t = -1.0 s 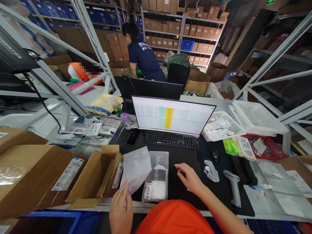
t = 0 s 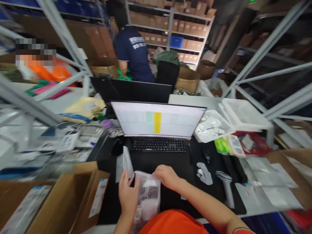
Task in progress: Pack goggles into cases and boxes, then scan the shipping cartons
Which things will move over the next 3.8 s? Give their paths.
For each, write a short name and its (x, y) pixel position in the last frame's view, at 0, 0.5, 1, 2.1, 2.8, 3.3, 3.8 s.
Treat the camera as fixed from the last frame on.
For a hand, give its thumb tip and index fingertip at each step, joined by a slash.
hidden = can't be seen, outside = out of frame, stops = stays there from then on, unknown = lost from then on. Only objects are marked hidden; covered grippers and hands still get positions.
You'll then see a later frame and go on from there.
plain frosted plastic bag: (125, 164) (134, 164) (144, 165) (168, 181) (159, 180) (163, 186) (163, 189)
frosted Wakening bag with sticker: (147, 196) (169, 199) (176, 207) (173, 232) outside outside outside
white folded item with black band: (150, 201) (157, 200) (165, 199) hidden hidden hidden hidden
right hand: (155, 176)/(152, 177) (161, 204)/(158, 194) (173, 190)/(177, 186) (170, 205)/(179, 200) (176, 198)/(180, 199) (176, 205)/(174, 206) (180, 206)/(175, 208)

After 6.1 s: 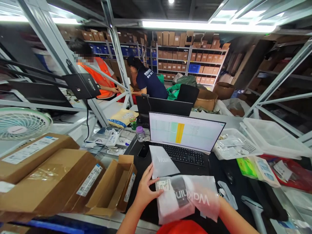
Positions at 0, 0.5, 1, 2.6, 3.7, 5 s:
plain frosted plastic bag: (162, 162) (162, 174) (158, 177) (158, 169) (168, 169) (165, 174)
frosted Wakening bag with sticker: (187, 197) (192, 202) (189, 197) (166, 180) stops
white folded item with black band: (175, 198) (183, 202) (200, 200) (190, 201) (191, 189) (179, 182)
left hand: (162, 189)/(156, 167) (162, 194)/(163, 177) (159, 181)/(159, 176) (162, 189)/(165, 189) (175, 189)/(178, 178) (177, 192)/(182, 181)

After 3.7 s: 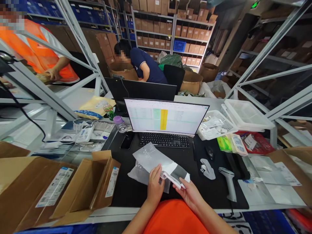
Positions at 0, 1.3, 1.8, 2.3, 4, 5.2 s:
plain frosted plastic bag: (152, 159) (149, 165) (161, 171) (168, 181) (171, 165) (172, 168)
white folded item with black band: (175, 175) (164, 170) (162, 171) (168, 185) hidden (173, 177)
left hand: (160, 177)/(163, 166) (161, 181)/(166, 170) (152, 175)/(158, 167) (149, 173)/(149, 167) (178, 181)/(178, 173) (167, 179)/(175, 176)
right hand: (177, 178)/(179, 176) (167, 166)/(166, 174) (169, 180)/(166, 166) (180, 178)/(176, 180) unknown

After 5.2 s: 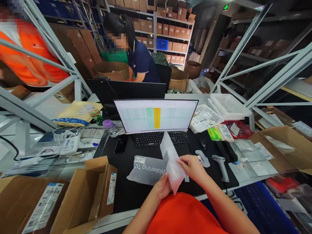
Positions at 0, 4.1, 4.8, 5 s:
plain frosted plastic bag: (172, 162) (162, 163) stops
white folded item with black band: (173, 170) (160, 166) stops
white barcode label sheet: (234, 129) (241, 120) (198, 154) (200, 156)
left hand: (168, 173)/(174, 170) (197, 178)/(194, 178) (200, 160)/(196, 158) (203, 163)/(195, 158)
right hand: (177, 164)/(178, 170) (236, 123)/(235, 119) (213, 176)/(206, 175) (215, 160)/(212, 153)

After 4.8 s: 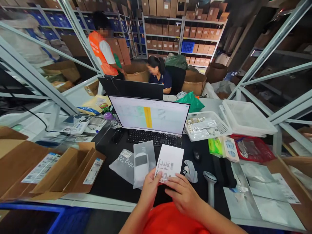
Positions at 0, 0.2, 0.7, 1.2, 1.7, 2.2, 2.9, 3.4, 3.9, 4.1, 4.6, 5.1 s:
white barcode label sheet: (169, 163) (169, 166) (173, 175) (171, 178) (172, 176) (171, 176) (178, 182) (177, 179) stops
left hand: (163, 170)/(165, 167) (163, 175)/(164, 167) (162, 166)/(166, 165) (169, 166)/(169, 165) (172, 172)/(173, 169) (177, 176)/(176, 176) (175, 167)/(175, 170) (166, 172)/(163, 170) (152, 172)/(153, 181) (151, 169)/(151, 178) stops
right hand: (174, 193)/(163, 190) (180, 176)/(177, 167) (175, 180)/(173, 165) (174, 180)/(174, 166) (176, 178)/(177, 175) (178, 180)/(182, 180) (186, 189)/(185, 193) (180, 176)/(184, 173) unknown

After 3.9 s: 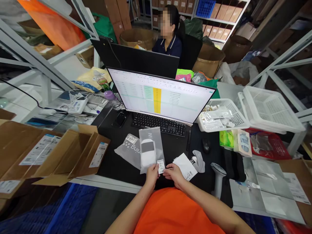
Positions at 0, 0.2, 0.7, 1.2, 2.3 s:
left hand: (160, 161)/(160, 169) (159, 158)/(159, 166) (158, 156)/(159, 164) (158, 156)/(157, 163) unknown

